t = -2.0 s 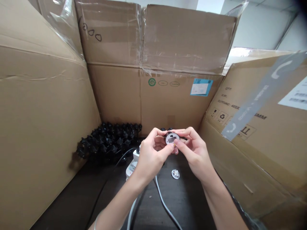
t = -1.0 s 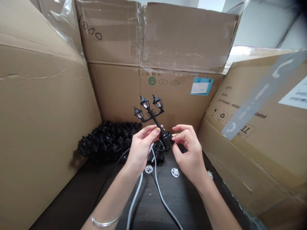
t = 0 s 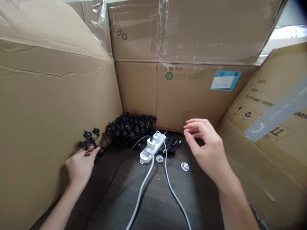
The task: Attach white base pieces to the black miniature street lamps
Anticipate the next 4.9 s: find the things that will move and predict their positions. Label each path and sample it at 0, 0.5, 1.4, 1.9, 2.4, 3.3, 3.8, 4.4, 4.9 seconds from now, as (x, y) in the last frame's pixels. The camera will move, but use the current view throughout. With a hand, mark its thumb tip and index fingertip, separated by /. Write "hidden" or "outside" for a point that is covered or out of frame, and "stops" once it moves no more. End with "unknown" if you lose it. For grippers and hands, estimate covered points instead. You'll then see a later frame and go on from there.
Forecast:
black three-lantern miniature street lamp with white base: (93, 143) (127, 146) (102, 146) (98, 147) (99, 145) (99, 145) (99, 144) stops
black three-lantern miniature street lamp: (171, 148) (171, 148) (171, 148) (171, 148) (171, 148) (171, 148) (171, 148) (175, 145) (190, 136)
left hand: (96, 149)/(94, 151) (133, 146)/(131, 146) (105, 151)/(102, 154) (101, 152)/(97, 154) (102, 151)/(98, 150) (101, 154)/(97, 155) (121, 129)/(123, 132) (165, 124)/(163, 131) (168, 126)/(165, 132)
right hand: (187, 133)/(184, 131) (187, 135)/(182, 134) (191, 135)/(188, 135) (186, 140)/(183, 141) (181, 142)/(179, 142) (190, 138)/(187, 138) (205, 142)/(200, 141) (172, 153)/(169, 147) (190, 128)/(192, 130)

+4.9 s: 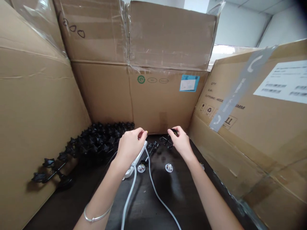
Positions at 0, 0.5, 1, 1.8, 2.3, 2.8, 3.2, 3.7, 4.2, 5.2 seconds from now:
black three-lantern miniature street lamp: (169, 138) (153, 137) (142, 127) (143, 135) (148, 136) (149, 120) (151, 119) (150, 128) stops
round white base piece: (169, 168) (169, 168) (169, 168) (161, 128) (169, 130) (166, 129) (168, 130) (161, 130) (163, 133) (156, 137)
left hand: (146, 132)/(145, 139) (153, 129)/(156, 128) (139, 123)/(139, 124) (146, 127)/(157, 128) (152, 130)/(156, 130) (154, 136)/(145, 120) (156, 135)/(147, 123) (150, 126)/(154, 124) (152, 128)/(155, 125) (154, 130)/(157, 127)
right hand: (169, 130)/(170, 132) (147, 143)/(148, 127) (195, 164)/(195, 154) (166, 128)/(159, 121) (167, 135)/(172, 127) (166, 133)/(167, 128) (166, 133)/(170, 136) (165, 137)/(159, 135) (165, 133)/(163, 131) (158, 135)/(163, 140)

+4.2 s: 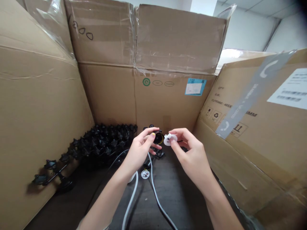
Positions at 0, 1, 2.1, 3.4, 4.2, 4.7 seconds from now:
round white base piece: (170, 139) (162, 143) (164, 143) (162, 142) (162, 142) (162, 140)
left hand: (158, 133)/(160, 129) (160, 136)/(162, 131) (164, 140)/(166, 133) (162, 143)/(162, 137) stops
right hand: (171, 139)/(169, 137) (164, 140)/(168, 146) (164, 142)/(170, 140) (165, 140)/(163, 136) (164, 142)/(162, 137) (165, 143)/(163, 136)

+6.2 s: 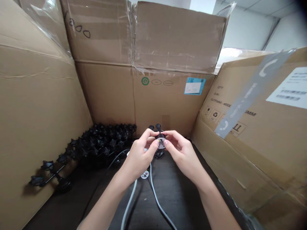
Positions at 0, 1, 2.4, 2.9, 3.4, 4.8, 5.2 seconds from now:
black three-lantern miniature street lamp: (159, 135) (158, 144) (159, 144) (160, 145) (161, 145) (162, 139) (161, 137)
left hand: (160, 140)/(160, 139) (158, 142)/(159, 139) (160, 143)/(161, 138) (162, 145)/(162, 141) (163, 143)/(161, 139) (163, 147)/(163, 140) (164, 146)/(162, 137)

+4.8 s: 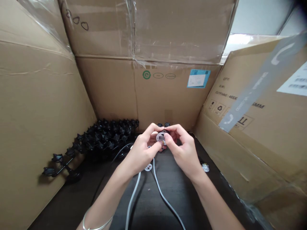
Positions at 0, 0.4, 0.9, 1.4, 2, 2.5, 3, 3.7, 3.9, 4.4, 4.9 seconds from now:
black three-lantern miniature street lamp: (164, 133) (163, 131) (159, 121) (151, 128) (67, 175) (71, 167) (146, 159) (146, 169) (145, 170) stops
left hand: (165, 141)/(165, 134) (166, 139)/(165, 131) (163, 139)/(159, 128) (157, 139)/(153, 137) (83, 181)/(78, 177) (87, 181)/(81, 172) (150, 173)/(151, 159) (149, 165)/(153, 176) (150, 166)/(153, 177) (149, 168)/(154, 177) (147, 169)/(149, 179)
right hand: (165, 134)/(164, 135) (167, 131)/(162, 128) (164, 136)/(163, 129) (160, 146)/(153, 140) (164, 148)/(159, 138) (153, 156)/(152, 161) (153, 155)/(156, 158) (146, 160)/(149, 166) (146, 160)/(150, 167) (145, 161)/(154, 168) (144, 162)/(154, 167)

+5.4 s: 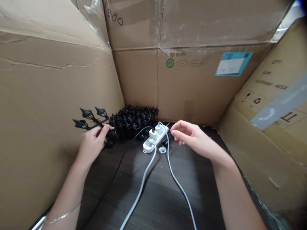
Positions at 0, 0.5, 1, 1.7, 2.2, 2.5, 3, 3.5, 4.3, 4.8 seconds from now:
black three-lantern miniature street lamp: (99, 125) (108, 138) (109, 138) (108, 135) (111, 135) stops
black three-lantern miniature street lamp: (167, 140) (167, 140) (167, 140) (167, 140) (167, 140) (184, 130) (179, 138) (183, 142) (198, 143) (195, 144)
round white base piece: (163, 149) (163, 149) (163, 149) (163, 149) (163, 149) (169, 151) (178, 152) (179, 152) stops
left hand: (111, 128)/(114, 128) (114, 139)/(115, 141) (119, 144)/(116, 144) (119, 141)/(116, 141) (106, 142)/(102, 144) (181, 137)/(182, 140) (173, 135)/(174, 136) (175, 151)/(177, 152) (181, 155)/(181, 147) (180, 154)/(179, 145)
right hand: (170, 132)/(171, 135) (172, 137)/(172, 139) (170, 136)/(171, 140) (172, 136)/(172, 138) (241, 108)/(231, 113) (188, 130)/(183, 128) (181, 136)/(180, 136) (182, 150)/(184, 144) (194, 145)/(194, 145) (187, 149)/(190, 146)

